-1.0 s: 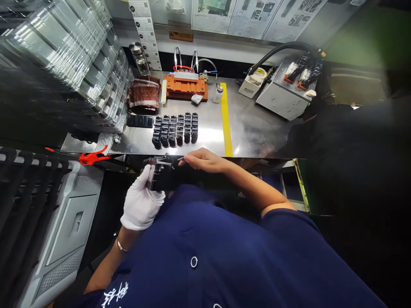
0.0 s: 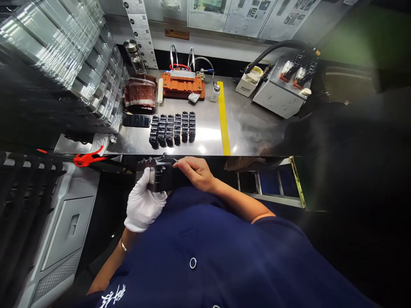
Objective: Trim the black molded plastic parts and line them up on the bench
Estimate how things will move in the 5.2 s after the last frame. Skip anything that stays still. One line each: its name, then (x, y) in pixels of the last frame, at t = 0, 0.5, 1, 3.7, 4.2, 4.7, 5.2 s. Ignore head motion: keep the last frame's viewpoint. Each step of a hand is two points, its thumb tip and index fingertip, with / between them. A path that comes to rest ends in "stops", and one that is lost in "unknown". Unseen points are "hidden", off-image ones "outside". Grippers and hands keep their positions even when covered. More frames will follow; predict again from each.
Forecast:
black molded plastic part: (158, 174) (158, 173) (154, 172) (135, 172) (144, 168) (154, 169) (155, 170)
slim trimming knife: (175, 163) (178, 167) (177, 165) (217, 170) (218, 156) stops
left hand: (145, 175)/(149, 165) (149, 176)/(147, 167) (148, 176)/(150, 162) (168, 183)/(163, 173) (162, 174)/(162, 173) (168, 171)/(169, 170) (165, 171)/(167, 168)
right hand: (179, 164)/(173, 171) (180, 169)/(173, 170) (179, 167)/(174, 168) (177, 165)/(180, 171) (186, 191)/(195, 190) (183, 178)/(196, 177) (187, 184)/(201, 184)

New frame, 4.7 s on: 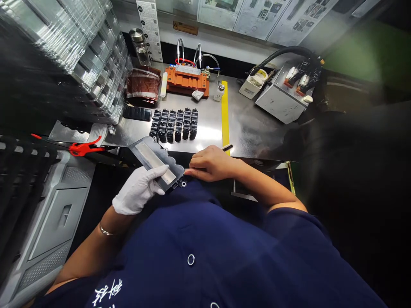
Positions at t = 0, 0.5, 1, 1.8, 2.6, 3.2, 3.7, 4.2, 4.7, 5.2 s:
black molded plastic part: (156, 163) (156, 163) (172, 169) (171, 184) (170, 180) (174, 185) (170, 181) (175, 185) (173, 182) (170, 181)
slim trimming knife: (224, 150) (223, 152) (194, 173) (191, 169) (178, 167) (184, 177) (180, 173) (188, 182) (185, 179) (186, 176)
left hand: (169, 166)/(171, 164) (167, 166)/(168, 163) (161, 156)/(171, 165) (171, 165)/(168, 173) (165, 164)/(163, 168) (171, 166)/(165, 173) (167, 163)/(163, 168) (171, 167)/(166, 174) (170, 167)/(165, 174) (166, 164)/(161, 172)
right hand: (185, 174)/(198, 173) (189, 180)/(201, 181) (178, 185)/(168, 160) (181, 171)/(177, 171) (180, 167)/(177, 173) (186, 176)/(190, 185) (183, 172)/(185, 179) (190, 184)/(197, 191) (180, 199)/(201, 183) (177, 194)/(196, 180)

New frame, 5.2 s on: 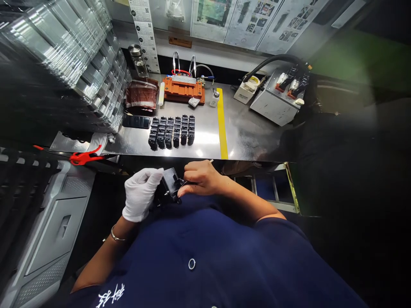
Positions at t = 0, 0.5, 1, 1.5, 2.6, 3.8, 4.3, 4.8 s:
black molded plastic part: (168, 186) (168, 185) (168, 181) (167, 181) (169, 179) (167, 177) (168, 176) (168, 174)
slim trimming knife: (184, 181) (183, 179) (182, 173) (181, 171) hidden (180, 173) (181, 175) (183, 177)
left hand: (163, 169)/(159, 178) (164, 168)/(159, 178) (161, 164)/(161, 175) (159, 162)/(161, 173) (160, 155)/(164, 168) (161, 156)/(158, 171) (159, 157)/(159, 170) (156, 155)/(157, 169)
right hand: (175, 198)/(193, 184) (176, 197)/(193, 182) (177, 190)/(185, 174) (176, 186)/(184, 172) (180, 166)/(180, 166) (180, 175)/(190, 183) (181, 193)/(187, 181) (175, 191)/(190, 181)

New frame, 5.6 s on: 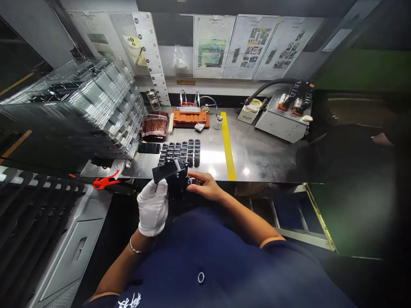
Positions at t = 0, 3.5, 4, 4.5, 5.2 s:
black molded plastic part: (172, 175) (207, 153) stops
red air blow gun: (105, 182) (108, 214) (123, 182) (194, 180) (248, 160)
slim trimming knife: (192, 179) (147, 176) (142, 157) stops
left hand: (166, 179)/(167, 176) (126, 214)/(126, 221) (145, 187)/(147, 188) unknown
right hand: (185, 189)/(180, 175) (141, 180)/(145, 178) (137, 200)/(136, 186) (201, 192)/(210, 202) (240, 174)/(250, 184)

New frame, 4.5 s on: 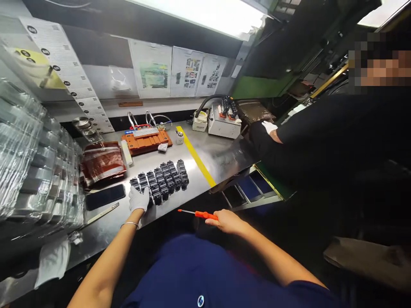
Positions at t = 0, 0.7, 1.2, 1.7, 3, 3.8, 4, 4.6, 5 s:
black molded plastic part: (183, 174) (183, 174) (183, 174) (184, 173) (187, 281) outside outside outside (163, 292)
red air blow gun: (205, 216) (227, 181) (218, 166) (232, 151) (214, 222) (211, 242) (208, 241) (205, 246) (206, 252)
right hand: (206, 219)/(215, 223) (227, 184)/(234, 187) (218, 166)/(226, 172) (232, 152)/(236, 161) (217, 221)/(220, 214) (212, 241)/(218, 232) (211, 243)/(217, 233) (211, 252)/(215, 238) (214, 259)/(215, 240)

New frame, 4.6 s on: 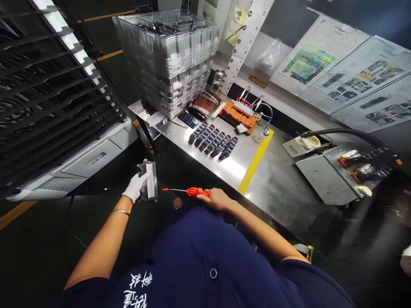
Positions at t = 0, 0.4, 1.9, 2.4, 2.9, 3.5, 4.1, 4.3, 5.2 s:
black molded plastic part: (149, 181) (160, 177) (248, 166) stops
black molded plastic part: hidden hidden (230, 147) (215, 169) (166, 184) (156, 182) (168, 182) (170, 183) (206, 171)
red air blow gun: (195, 192) (192, 195) (256, 214) (244, 206) (209, 197) (205, 193) (197, 201) (202, 192) (213, 200)
left hand: (152, 172)/(151, 174) (162, 170)/(158, 172) (255, 158)/(252, 154) (218, 176)/(214, 173) (171, 180)/(171, 184) (159, 181)/(159, 179) (174, 179)/(170, 172) (175, 181)/(172, 174) unknown
right hand: (195, 196)/(204, 201) (192, 200)/(202, 202) (257, 217)/(256, 224) (244, 209)/(250, 219) (209, 198)/(216, 204) (202, 197)/(211, 205) (196, 206)/(205, 207) (200, 197)/(209, 200) (214, 204)/(217, 209)

